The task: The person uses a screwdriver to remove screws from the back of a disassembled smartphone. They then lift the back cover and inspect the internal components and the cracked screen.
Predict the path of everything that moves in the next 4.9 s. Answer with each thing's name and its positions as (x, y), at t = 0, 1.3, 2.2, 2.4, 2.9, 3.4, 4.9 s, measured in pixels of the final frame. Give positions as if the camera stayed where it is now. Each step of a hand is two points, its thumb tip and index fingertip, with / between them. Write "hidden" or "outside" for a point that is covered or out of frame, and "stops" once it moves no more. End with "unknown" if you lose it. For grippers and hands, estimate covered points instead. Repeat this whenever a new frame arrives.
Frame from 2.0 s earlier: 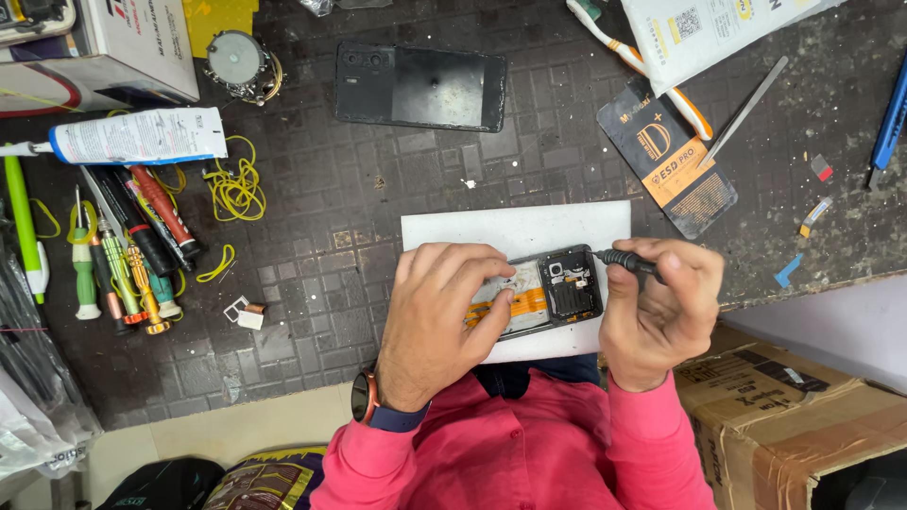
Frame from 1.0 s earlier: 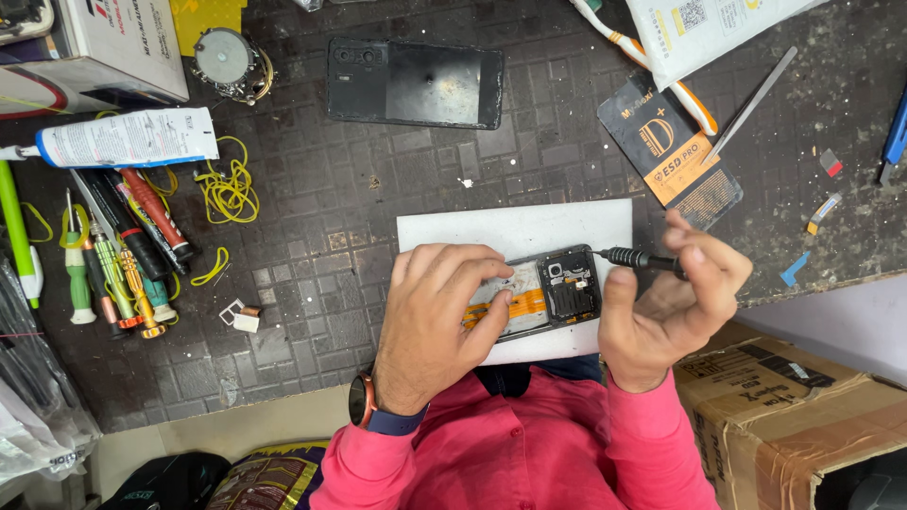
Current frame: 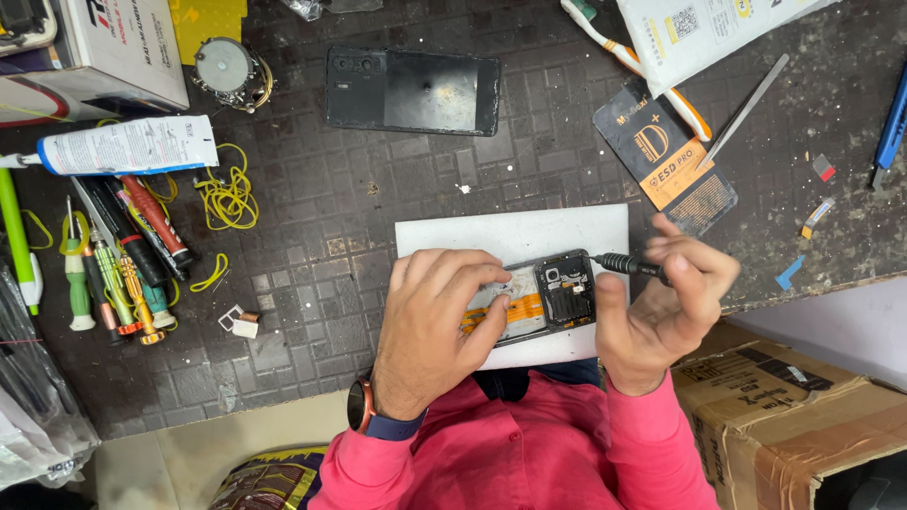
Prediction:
dark gray ribbed precision screwdriver: (633, 266) (636, 266) (636, 264) (639, 264) (652, 268) (590, 297) (712, 297)
left hand: (501, 299)/(500, 277) (502, 298)/(500, 277) (501, 297)/(500, 276) (501, 298)/(500, 276) (502, 300)/(501, 276) (509, 307)/(505, 289) (432, 269)/(444, 271)
right hand: (608, 273)/(678, 262) (622, 269)/(685, 257) (616, 272)/(682, 264) (627, 266)/(689, 252) (638, 269)/(719, 263) (585, 299)/(647, 285) (672, 299)/(796, 287)

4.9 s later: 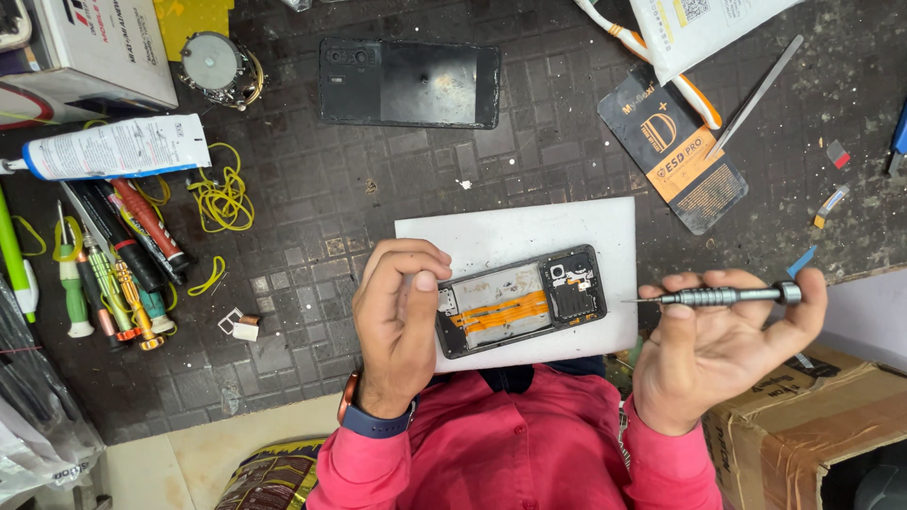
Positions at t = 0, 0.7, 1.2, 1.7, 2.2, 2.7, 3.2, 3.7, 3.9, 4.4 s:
dark gray ribbed precision screwdriver: (720, 296) (588, 365) (515, 347) (470, 397) (472, 401) (491, 384) (492, 394) (494, 389) stops
left hand: (428, 271)/(441, 272) (432, 271)/(442, 275) (429, 275)/(440, 279) (431, 275)/(441, 279) (432, 275)/(443, 278) (436, 295)/(441, 273) (449, 356)/(432, 286) (454, 369)/(439, 290) (451, 372)/(441, 294) (457, 371)/(452, 303)
right hand: (678, 298)/(808, 285) (551, 366)/(654, 353) (490, 353)/(554, 334) (447, 394)/(446, 438) (458, 417)/(450, 426) (470, 375)/(492, 409) (483, 406)/(483, 406) (485, 371)/(493, 411) (471, 381)/(487, 413) (480, 377)/(497, 413)

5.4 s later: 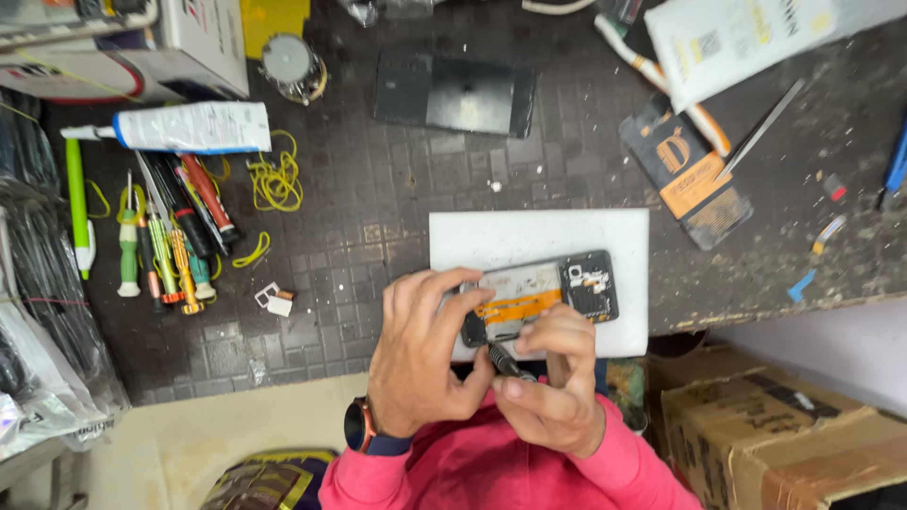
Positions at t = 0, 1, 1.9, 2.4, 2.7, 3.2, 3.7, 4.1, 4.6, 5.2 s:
dark gray ribbed precision screwdriver: (507, 366) (530, 338) (560, 338) (576, 331) (602, 339) (519, 349) (489, 377) (495, 378) (492, 376) (500, 363)
left hand: (481, 355)/(483, 291) (469, 361)/(477, 309) (500, 360)/(490, 317) (509, 344)/(507, 324) (519, 365)/(500, 301) (504, 353)/(489, 300) (493, 352)/(487, 295) (482, 341)/(482, 281) (479, 342)/(479, 280) (498, 341)/(487, 283)
right hand: (496, 372)/(514, 385) (540, 342)/(557, 326) (551, 344)/(612, 319) (565, 335)/(636, 304) (587, 342)/(673, 318) (509, 351)/(554, 333) (479, 402)/(500, 355) (488, 376)/(482, 386) (474, 382)/(480, 388) (480, 364)/(498, 373)

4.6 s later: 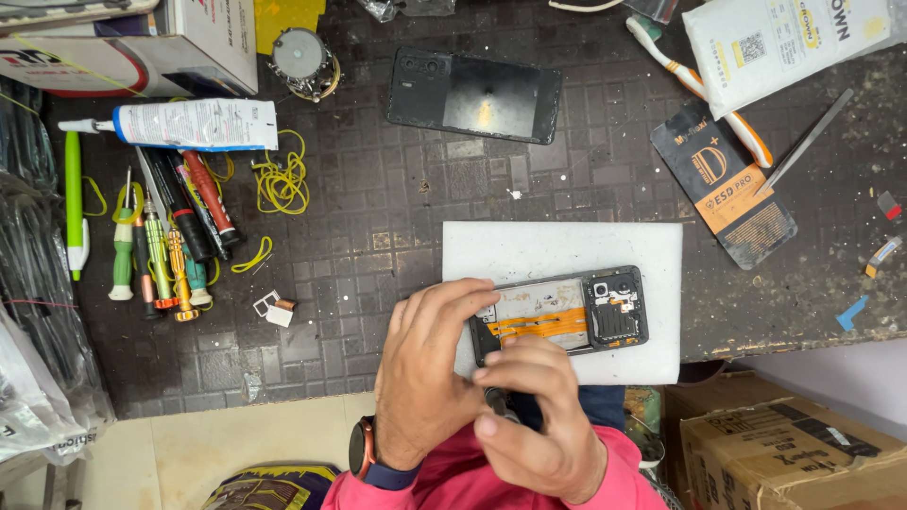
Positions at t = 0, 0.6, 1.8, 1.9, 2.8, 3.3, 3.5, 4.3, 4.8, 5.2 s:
dark gray ribbed precision screwdriver: (499, 402) (508, 390) (508, 399) (506, 406) (513, 400) (517, 399) (513, 393) (512, 389) (544, 365) (604, 342)
left hand: (485, 362)/(488, 296) (506, 363)/(496, 300) (504, 364)/(496, 302) (503, 366)/(495, 304) (515, 365)/(498, 298) (504, 367)/(496, 299) (496, 369)/(496, 298) (509, 364)/(497, 299) (523, 364)/(500, 302) (524, 361)/(520, 337)
right hand: (479, 407)/(485, 418) (485, 387)/(506, 403) (506, 399)/(507, 427) (497, 396)/(500, 437) (486, 406)/(519, 433) (508, 386)/(512, 407) (479, 408)/(514, 414) (487, 396)/(511, 408) (538, 375)/(595, 350) (593, 349)/(668, 316)

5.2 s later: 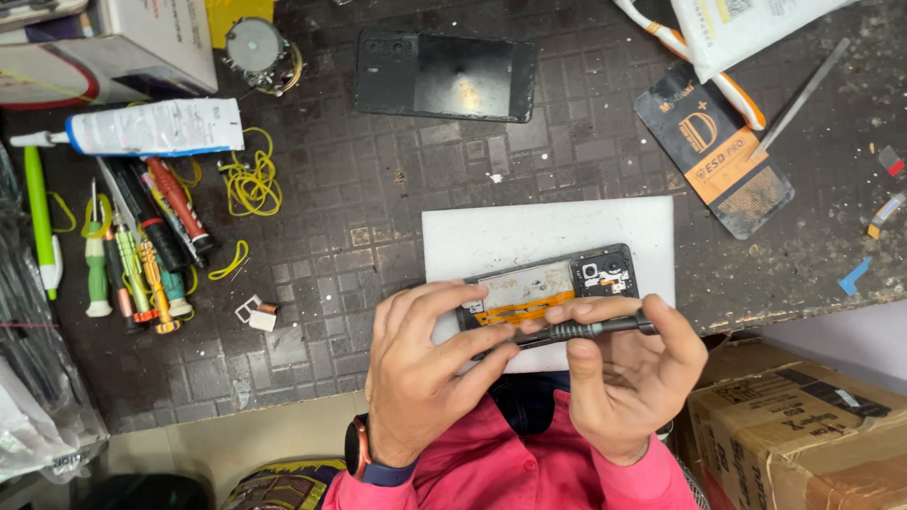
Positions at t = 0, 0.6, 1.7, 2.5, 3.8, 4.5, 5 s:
dark gray ribbed precision screwdriver: (590, 329) (590, 337) (520, 349) (506, 364) (514, 377) (513, 372) (513, 369)
left hand: (510, 353)/(502, 330) (518, 370)/(495, 313) (503, 351)/(483, 292) (496, 356)/(479, 291) (497, 357)/(480, 291) (495, 365)/(480, 290) (502, 362)/(481, 291)
right hand: (579, 336)/(652, 298) (576, 346)/(653, 310) (484, 345)/(520, 352) (474, 368)/(486, 366) (484, 385)/(501, 398) (483, 383)/(499, 387) (485, 376)/(508, 385)

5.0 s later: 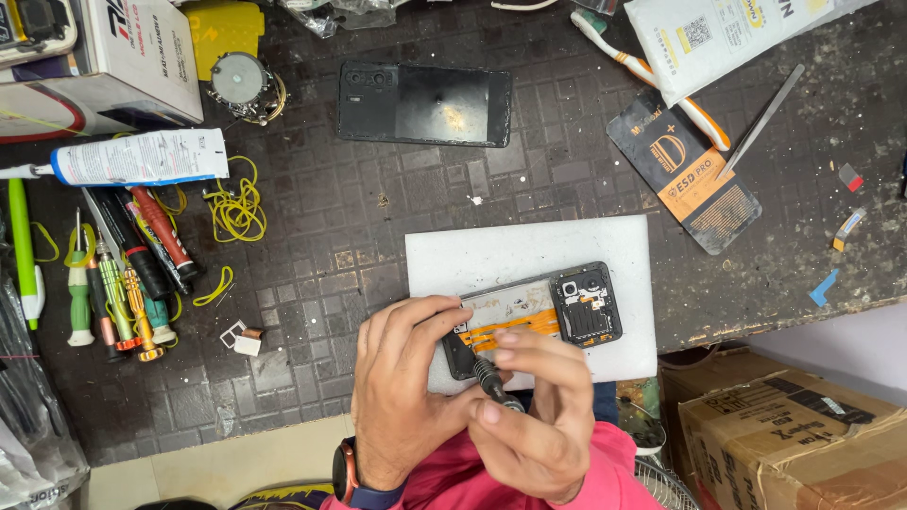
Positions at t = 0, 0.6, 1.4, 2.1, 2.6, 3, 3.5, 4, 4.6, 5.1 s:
dark gray ribbed precision screwdriver: (495, 388) (500, 381) (502, 375) (501, 371) (503, 368) (511, 354) (576, 325) (589, 328) (585, 330) (556, 328)
left hand: (486, 380)/(463, 311) (486, 375)/(462, 313) (485, 380)/(465, 312) (484, 378)/(463, 316) (491, 375)/(462, 316) (490, 373)/(459, 319) (482, 364)/(466, 350) (482, 358)/(466, 348) (476, 350)/(455, 337) (455, 346)/(442, 337)
right hand: (469, 396)/(488, 404) (491, 384)/(502, 393) (474, 377)/(504, 385) (474, 373)/(507, 379) (502, 371)/(505, 372) (508, 357)/(543, 333) (562, 337)/(632, 293) (576, 338)/(658, 287) (570, 341)/(651, 293) (541, 343)/(610, 295)

